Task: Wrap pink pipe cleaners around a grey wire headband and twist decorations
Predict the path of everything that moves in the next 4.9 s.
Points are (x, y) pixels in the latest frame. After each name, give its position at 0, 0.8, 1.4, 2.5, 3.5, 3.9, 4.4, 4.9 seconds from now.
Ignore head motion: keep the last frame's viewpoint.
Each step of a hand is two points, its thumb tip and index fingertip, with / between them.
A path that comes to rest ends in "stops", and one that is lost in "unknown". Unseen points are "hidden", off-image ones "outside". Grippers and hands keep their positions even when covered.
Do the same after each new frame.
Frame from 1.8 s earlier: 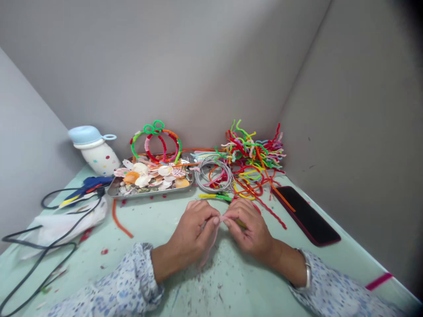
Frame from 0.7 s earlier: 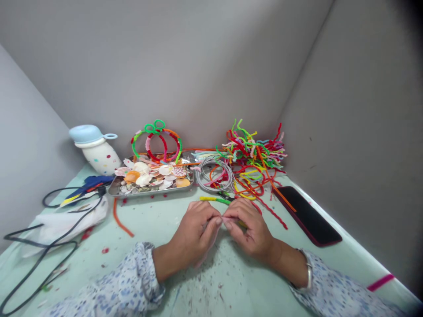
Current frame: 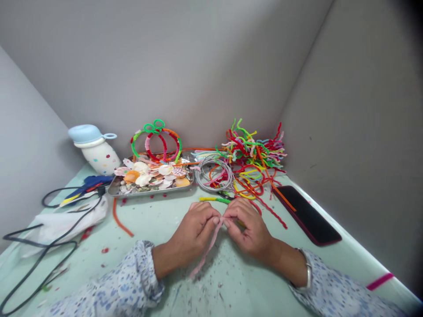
pink pipe cleaner: (209, 247) (211, 247) (210, 251) (209, 208) (209, 192) (209, 191) (210, 189) (209, 193)
left hand: (220, 217)/(221, 228) (223, 220)/(220, 218) (223, 220)/(220, 219) (222, 221)/(220, 222) (219, 216)/(217, 225) (219, 215)/(217, 223) (218, 212)/(215, 225) (217, 215)/(214, 224)

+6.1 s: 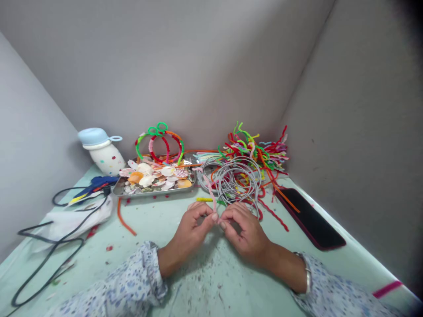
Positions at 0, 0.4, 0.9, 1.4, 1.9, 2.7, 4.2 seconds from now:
left hand: (217, 215)/(216, 224) (218, 216)/(215, 225) (216, 216)/(214, 224) (218, 214)/(215, 223) (216, 213)/(214, 223) (217, 216)/(216, 225) (219, 217)/(223, 218)

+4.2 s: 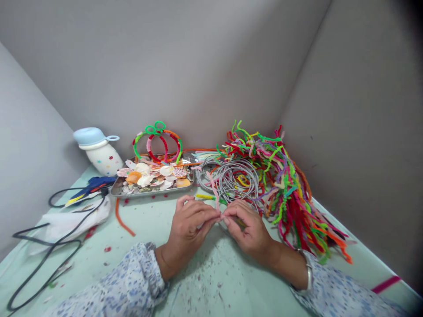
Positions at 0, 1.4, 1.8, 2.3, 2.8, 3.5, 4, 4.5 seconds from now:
pink pipe cleaner: (216, 194) (215, 208) (221, 218) (221, 218) (221, 220) (220, 225) (216, 241) (218, 249)
left hand: (217, 216)/(222, 217) (220, 218)/(222, 218) (221, 217)/(221, 219) (221, 216)/(219, 217) (222, 218)/(220, 222) (221, 216)/(220, 224) (222, 218)/(221, 226) (223, 217)/(221, 228)

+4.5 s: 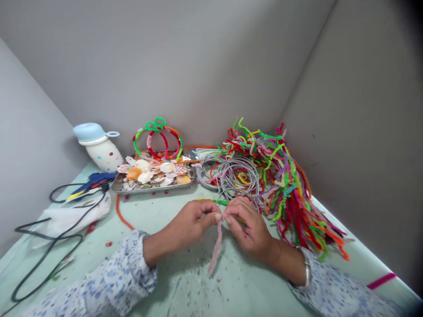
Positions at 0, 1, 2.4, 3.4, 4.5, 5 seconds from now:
pink pipe cleaner: (217, 246) (217, 233) (221, 241) (211, 208) (206, 195) (207, 202)
left hand: (223, 214)/(221, 225) (218, 214)/(219, 211) (222, 217)/(219, 216) (221, 215)/(218, 217) (220, 216)/(219, 221) (217, 219)/(215, 228)
right hand: (229, 217)/(225, 218) (229, 215)/(226, 216) (227, 216)/(224, 217) (227, 217)/(223, 217) (224, 218)/(223, 219) (225, 225)/(222, 224)

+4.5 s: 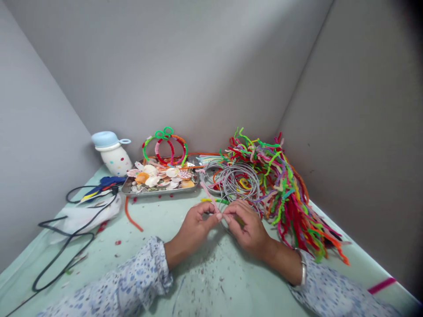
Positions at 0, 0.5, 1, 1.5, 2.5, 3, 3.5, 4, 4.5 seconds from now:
pink pipe cleaner: (210, 196) (211, 202) (210, 205) (212, 203) (215, 204) (213, 202) (218, 202) stops
grey wire headband partly wrapped in yellow and green: (218, 201) (219, 207) stops
left hand: (223, 215)/(221, 220) (219, 218)/(218, 226) (221, 220)/(219, 228) (220, 220)/(219, 231) (219, 221)/(217, 230) (218, 220)/(216, 228) (222, 226)/(224, 225) stops
right hand: (227, 217)/(225, 218) (227, 223)/(224, 223) (226, 223)/(222, 226) (224, 226)/(223, 229) (225, 227)/(225, 230) (227, 226)/(227, 229) (231, 224)/(230, 228) stops

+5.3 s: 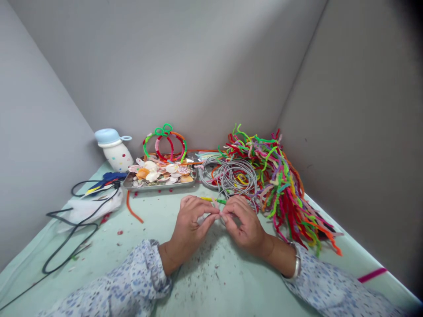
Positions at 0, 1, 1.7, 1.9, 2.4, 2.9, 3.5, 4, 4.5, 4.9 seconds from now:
pink pipe cleaner: (217, 209) (220, 214) (221, 216) (221, 217) (218, 221) (219, 222) (222, 241) (222, 240) (223, 239) (222, 236)

